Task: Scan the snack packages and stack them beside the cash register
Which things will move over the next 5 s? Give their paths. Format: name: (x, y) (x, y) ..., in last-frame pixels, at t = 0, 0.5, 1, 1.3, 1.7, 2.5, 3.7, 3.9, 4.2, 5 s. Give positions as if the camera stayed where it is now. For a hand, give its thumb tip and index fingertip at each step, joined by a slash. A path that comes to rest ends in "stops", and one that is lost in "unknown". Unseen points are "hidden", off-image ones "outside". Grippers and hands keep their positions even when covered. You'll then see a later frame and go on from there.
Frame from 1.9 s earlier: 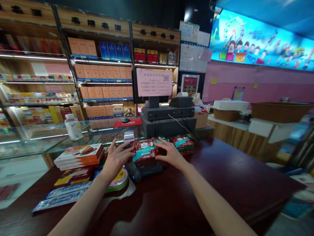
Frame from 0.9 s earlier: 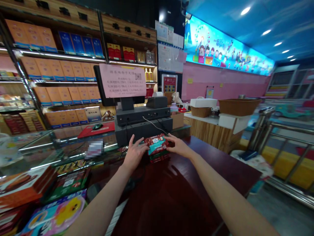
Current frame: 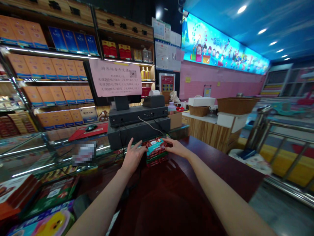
red and green snack packet: (56, 193) (56, 193) (56, 193) (56, 193) (56, 193) (56, 193) (56, 193) (60, 195) (65, 194) (47, 200)
left hand: (145, 152)/(148, 152) (140, 154)/(148, 152) (127, 161)/(136, 157) (108, 169)/(118, 164) (70, 186)/(84, 180) (30, 209)/(46, 200) (30, 210)/(49, 193) (34, 206)/(50, 194) (44, 198)/(58, 193) (25, 206)/(42, 202)
right hand: (165, 149)/(161, 139) (168, 149)/(161, 138) (164, 152)/(159, 140) (152, 158)/(145, 146) (127, 172)/(120, 158) (78, 192)/(71, 189) (81, 187)/(77, 190) (84, 187)/(81, 190) (89, 186)/(84, 189) (73, 191)/(65, 191)

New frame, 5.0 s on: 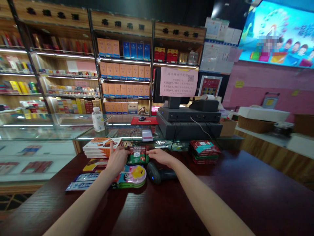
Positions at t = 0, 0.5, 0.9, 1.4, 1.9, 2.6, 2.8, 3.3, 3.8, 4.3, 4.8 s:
red and green snack packet: (137, 155) (142, 145) (148, 145) (153, 149) (153, 152) (152, 151) (152, 150) (148, 153) (138, 150) (132, 149) (131, 150)
left hand: (126, 154)/(130, 156) (128, 150)/(132, 143) (129, 154)/(135, 143) (138, 161)/(140, 148) (135, 155)/(139, 152) (140, 151)/(132, 138) (145, 156)/(137, 138) (141, 160)/(140, 140) (132, 156)/(131, 140) (126, 156)/(124, 140) (125, 157)/(123, 141)
right hand: (149, 156)/(143, 154) (155, 153)/(149, 144) (167, 157)/(158, 145) (166, 158)/(163, 148) (166, 155)/(163, 152) (162, 151)/(162, 152) (162, 150)/(163, 150) (158, 154)/(158, 153) (162, 155)/(160, 147) (168, 183)/(160, 160) (169, 178)/(159, 165)

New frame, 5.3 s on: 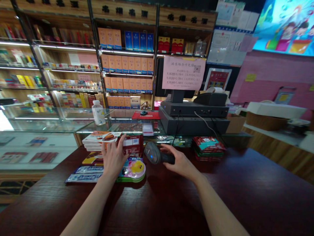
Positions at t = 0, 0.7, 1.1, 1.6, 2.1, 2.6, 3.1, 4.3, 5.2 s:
red and green snack packet: (130, 145) (130, 145) (129, 145) (129, 145) (134, 144) (145, 148) (149, 149) (160, 152) (196, 152)
black handheld barcode scanner: (158, 155) (155, 157) (156, 158) (157, 166) (161, 166) stops
left hand: (126, 152)/(123, 135) (125, 151)/(123, 135) (125, 152)/(122, 135) (126, 152)/(122, 135) (130, 152)/(126, 134) (139, 155)/(138, 136) (143, 156)/(136, 135) (142, 153)/(145, 154) (176, 152)/(180, 153)
right hand: (166, 164)/(161, 146) (164, 167)/(159, 144) (165, 167)/(159, 145) (167, 175)/(158, 152) (163, 157)/(160, 146) (158, 151)/(158, 146) (160, 150)/(160, 150) (175, 152)/(171, 150) (204, 165)/(202, 148)

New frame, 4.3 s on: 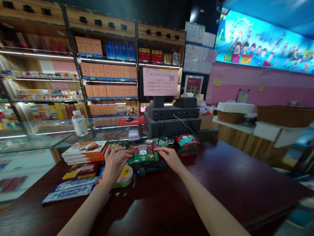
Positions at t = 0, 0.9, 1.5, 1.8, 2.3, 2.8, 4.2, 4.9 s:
red and green snack packet: (143, 153) (170, 148) (188, 138) stops
left hand: (128, 157)/(131, 157) (158, 151)/(161, 152) (179, 139)/(181, 140) (181, 138)/(183, 139) (181, 139)/(182, 140) (179, 140)/(182, 140) (132, 148)/(139, 144) (114, 157)/(120, 157)
right hand: (158, 151)/(154, 150) (182, 158)/(180, 145) (198, 144)/(195, 134) (198, 142)/(195, 133) (198, 143)/(194, 133) (198, 142)/(194, 134) (162, 149)/(158, 141) (136, 147)/(134, 152)

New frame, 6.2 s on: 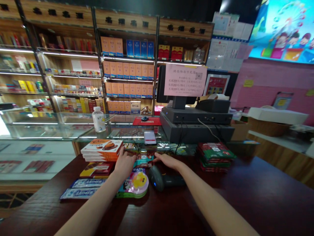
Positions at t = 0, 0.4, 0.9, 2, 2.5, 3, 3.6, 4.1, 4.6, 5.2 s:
red and teal snack packet: (144, 160) (144, 160) (142, 159) (143, 150) (151, 149) (154, 157) (153, 159) (153, 161) (151, 162) (142, 159)
left hand: (133, 159)/(135, 161) (134, 160)/(136, 163) (131, 163)/(133, 165) (129, 158)/(134, 149) (139, 164)/(140, 149) (137, 165)/(142, 156) (139, 160)/(136, 160) (142, 160)/(133, 144) (145, 172)/(144, 147) (135, 166)/(135, 147)
right hand: (154, 152)/(151, 163) (154, 153)/(151, 164) (151, 155)/(147, 163) (154, 163)/(151, 152) (165, 165)/(162, 151) (172, 165)/(165, 157) (166, 161)/(167, 164) (165, 158)/(167, 160) (162, 160)/(164, 162) (162, 161)/(161, 154)

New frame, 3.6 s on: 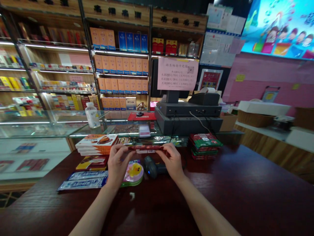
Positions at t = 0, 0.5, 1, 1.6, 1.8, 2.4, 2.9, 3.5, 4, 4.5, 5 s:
red and teal snack packet: (146, 149) (146, 150) (144, 152) (136, 150) (130, 148) (121, 147) (121, 148) (123, 148) stops
black handheld barcode scanner: (156, 168) (156, 168) (156, 168) (156, 168) (156, 168) (155, 168) (154, 160) (151, 161) (152, 161) (156, 165) (156, 166)
left hand: (132, 151)/(130, 151) (136, 150)/(127, 136) (140, 162)/(138, 139) (130, 157)/(129, 139) (123, 155)/(122, 138) (117, 155)/(113, 138) (117, 156)/(113, 139) (119, 156)/(116, 139) stops
right hand: (158, 150)/(159, 153) (157, 148)/(159, 150) (155, 149)/(157, 152) (155, 151)/(154, 145) (159, 153)/(157, 146) (162, 178)/(154, 158) (160, 168)/(155, 149) (157, 172)/(152, 148) (157, 172)/(153, 147) (162, 174)/(155, 153) (160, 161)/(156, 150)

